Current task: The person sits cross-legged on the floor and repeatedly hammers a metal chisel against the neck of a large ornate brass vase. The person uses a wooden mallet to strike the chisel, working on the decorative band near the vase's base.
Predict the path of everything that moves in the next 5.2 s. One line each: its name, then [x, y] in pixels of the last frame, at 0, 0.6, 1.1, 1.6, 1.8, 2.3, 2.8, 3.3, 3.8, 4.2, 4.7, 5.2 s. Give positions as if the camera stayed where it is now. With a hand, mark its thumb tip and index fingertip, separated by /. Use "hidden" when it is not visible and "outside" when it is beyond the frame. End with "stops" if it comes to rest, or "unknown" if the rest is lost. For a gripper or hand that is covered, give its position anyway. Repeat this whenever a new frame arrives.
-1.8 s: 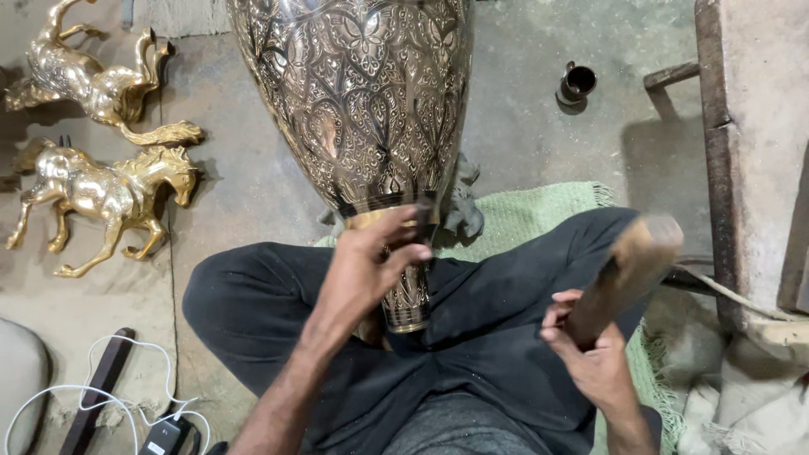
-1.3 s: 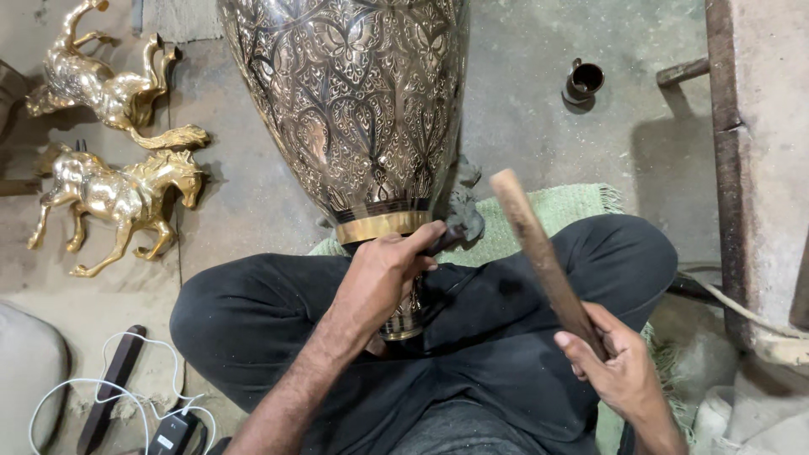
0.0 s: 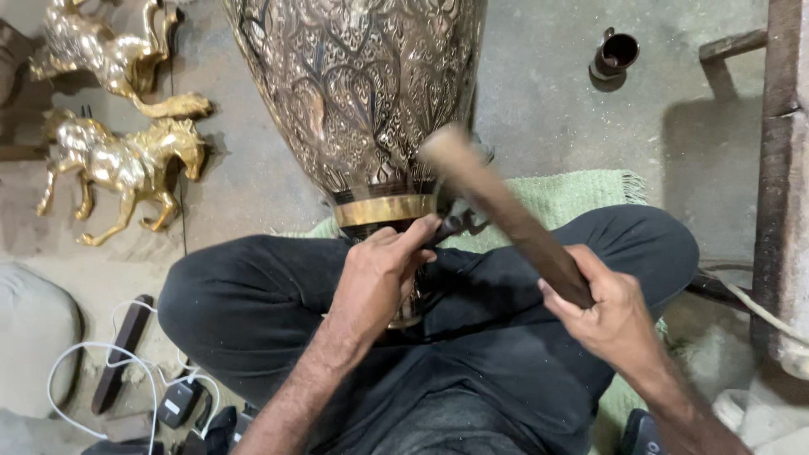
wooden mallet stick: [516, 224] [539, 218] [514, 238] [518, 244] [507, 249] [544, 232] [508, 246] [559, 227] [509, 245] [512, 242] [567, 226] [496, 264]
dark metal chisel: [434, 236] [432, 240] [434, 240] [435, 243] [433, 252] [430, 253] [430, 254] [431, 259] [431, 259] [429, 260] [429, 266] [425, 269]
left hand: [426, 253]/[435, 217] [433, 257]/[437, 224] [432, 260]/[437, 229] [431, 265]/[438, 232] [431, 267]/[436, 232] [428, 267]/[435, 234] [427, 272]/[432, 237] [429, 278]/[433, 246] [428, 282]/[431, 251] [427, 284]/[431, 251] [427, 286]/[430, 252] [424, 290]/[428, 261]

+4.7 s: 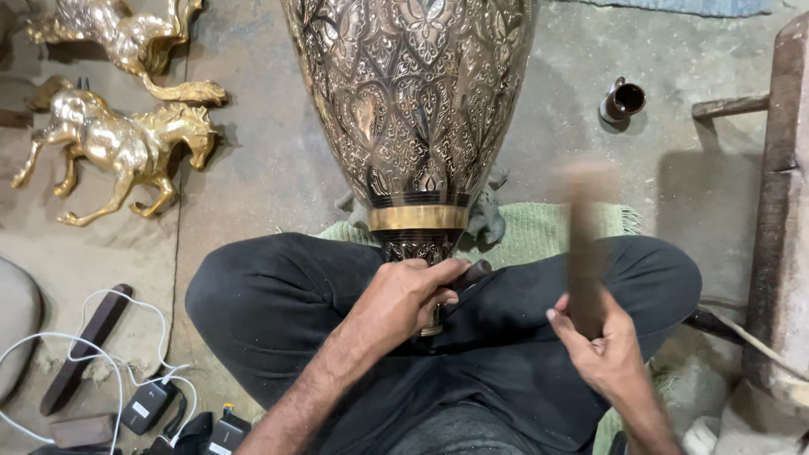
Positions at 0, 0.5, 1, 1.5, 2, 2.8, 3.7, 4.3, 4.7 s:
wooden mallet stick: [585, 255] [518, 284] [540, 275] [528, 256] [515, 268] [616, 302] [593, 264] [606, 256] [591, 259]
dark metal chisel: [461, 278] [456, 281] [365, 232] [449, 244] [455, 252] [444, 251] [432, 240] [424, 241] [419, 240]
left hand: [458, 297]/[464, 265] [454, 301]/[460, 274] [392, 257]/[394, 235] [439, 258]/[468, 224] [442, 255]/[476, 239] [427, 259]/[462, 236] [408, 258]/[444, 223] [405, 262]/[429, 222] [409, 257]/[422, 220]
right hand: [557, 318]/[569, 300] [550, 318]/[560, 302] [543, 323]/[556, 310] [524, 320]/[536, 298] [523, 331]/[538, 297] [547, 334]/[564, 328] [562, 319]/[577, 308] [569, 312]/[585, 294] [566, 304]/[582, 284]

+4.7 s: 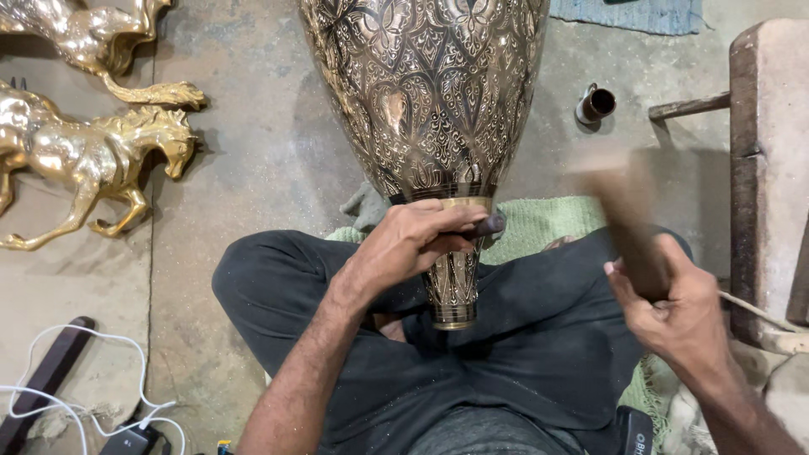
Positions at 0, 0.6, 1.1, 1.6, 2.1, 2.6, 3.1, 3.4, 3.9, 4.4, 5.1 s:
wooden mallet stick: [628, 234] [596, 229] [545, 234] [569, 232] [575, 250] [608, 248] [571, 267] [635, 263] [563, 277] [632, 298] [566, 313]
dark metal chisel: [478, 227] [464, 228] [501, 227] [505, 228] [505, 227] [501, 233] [498, 237] [497, 241] [492, 247] [485, 252] [482, 269]
left hand: [463, 246]/[485, 207] [460, 248]/[474, 213] [493, 248]/[511, 208] [497, 245]/[517, 210] [496, 245]/[513, 209] [486, 251]/[511, 218] [483, 257]/[512, 221] [483, 259]/[513, 223] [463, 260]/[503, 233] [446, 267]/[502, 241] [460, 275]/[496, 259]
right hand: [610, 277]/[622, 257] [614, 268]/[626, 252] [558, 294]/[567, 272] [577, 289]/[585, 261] [584, 299]/[592, 284] [582, 303]/[590, 291] [583, 312]/[597, 301] [578, 316]/[593, 306] [573, 330]/[582, 313] [561, 334]/[574, 328] [557, 351]/[574, 342]

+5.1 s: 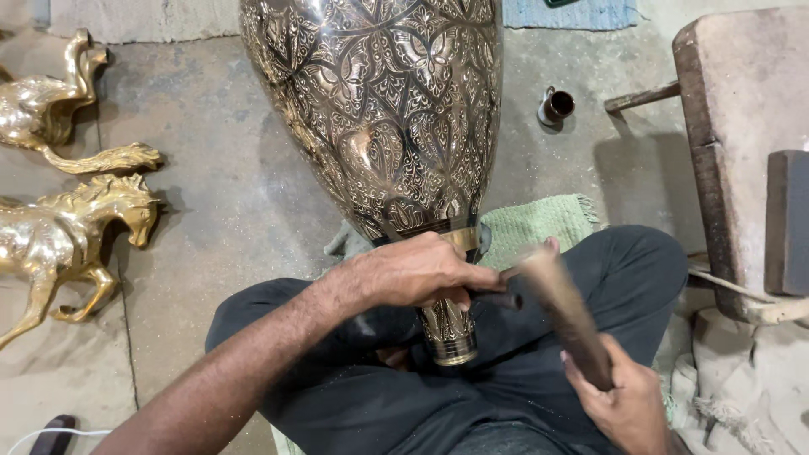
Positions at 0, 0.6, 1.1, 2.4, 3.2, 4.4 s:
wooden mallet stick: [569, 320] [571, 336] [560, 280] [484, 204] [438, 237] [402, 243]
dark metal chisel: [487, 297] [490, 307] [402, 247] [404, 289] [408, 299] [399, 278]
left hand: [465, 306]/[499, 285] [469, 314]/[500, 300] [418, 263]/[412, 229] [416, 269]/[388, 266] [420, 272]/[402, 266] [420, 274]/[388, 265]
right hand: [568, 359]/[582, 347] [565, 366]/[584, 349] [561, 338]/[579, 307] [475, 202]/[483, 182] [437, 215]/[444, 194] [489, 231]/[474, 183]

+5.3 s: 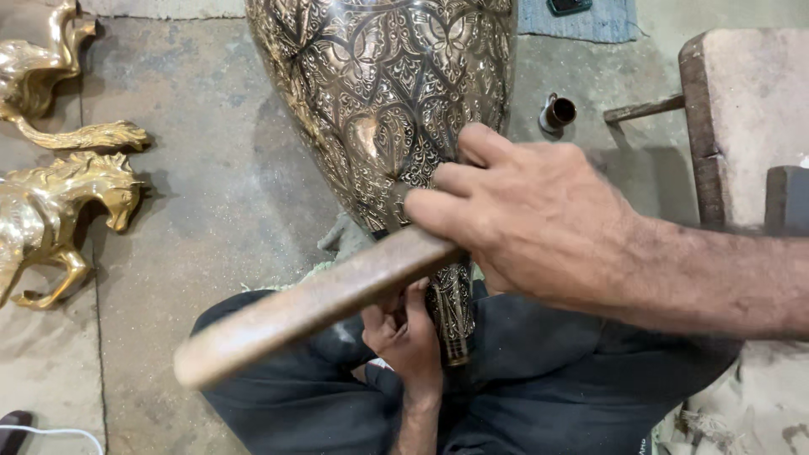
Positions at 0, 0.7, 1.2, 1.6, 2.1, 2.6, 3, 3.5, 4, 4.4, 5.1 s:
wooden mallet stick: [379, 272] [452, 241] [421, 235] [428, 237] [511, 190] [493, 192] [410, 215] [494, 196] [371, 245] [407, 232] [418, 237]
dark metal chisel: [394, 301] [401, 298] [403, 274] [404, 275] [333, 282] [392, 282] [397, 280] [402, 282] [386, 290] [389, 292] [399, 294]
left hand: [414, 282]/[396, 273] [423, 280]/[398, 265] [421, 280]/[406, 264] [421, 281]/[408, 263] [361, 280]/[337, 266] [413, 287]/[387, 268] [416, 285]/[393, 264] [420, 283]/[398, 266] [413, 290]/[389, 277] [414, 292]/[389, 278] [419, 294]/[398, 282]
right hand: [478, 239]/[461, 205] [473, 215]/[480, 197] [510, 213]/[509, 192] [527, 210]/[528, 201] [565, 208]/[571, 171] [524, 190]/[523, 165] [492, 204]/[483, 176] [492, 265]/[493, 178] [465, 216]/[458, 190] [456, 215]/[463, 193] [447, 222]/[447, 203]

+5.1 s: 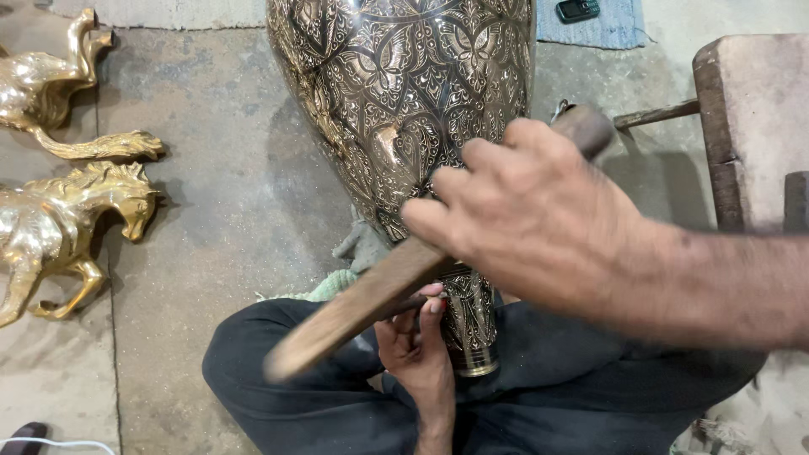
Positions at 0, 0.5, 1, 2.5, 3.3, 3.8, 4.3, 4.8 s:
wooden mallet stick: [436, 246] [385, 290] [468, 265] [444, 262] [485, 262] [458, 261] [677, 255] [552, 209]
dark metal chisel: [411, 302] [409, 306] hidden [394, 316] [407, 334] [342, 329] [439, 262] [452, 262]
left hand: [431, 302]/[410, 291] [432, 306]/[404, 294] [434, 310]/[415, 299] [419, 307]/[399, 302] [431, 320]/[399, 312] [380, 308]/[341, 300] [453, 269]/[444, 242] [460, 274]/[454, 245]
right hand: [465, 232]/[465, 212] [475, 240]/[465, 210] [474, 250]/[472, 226] [555, 242]/[528, 201] [458, 265]/[468, 239] [546, 248]/[531, 213] [621, 305]/[632, 288] [602, 270]/[602, 246]

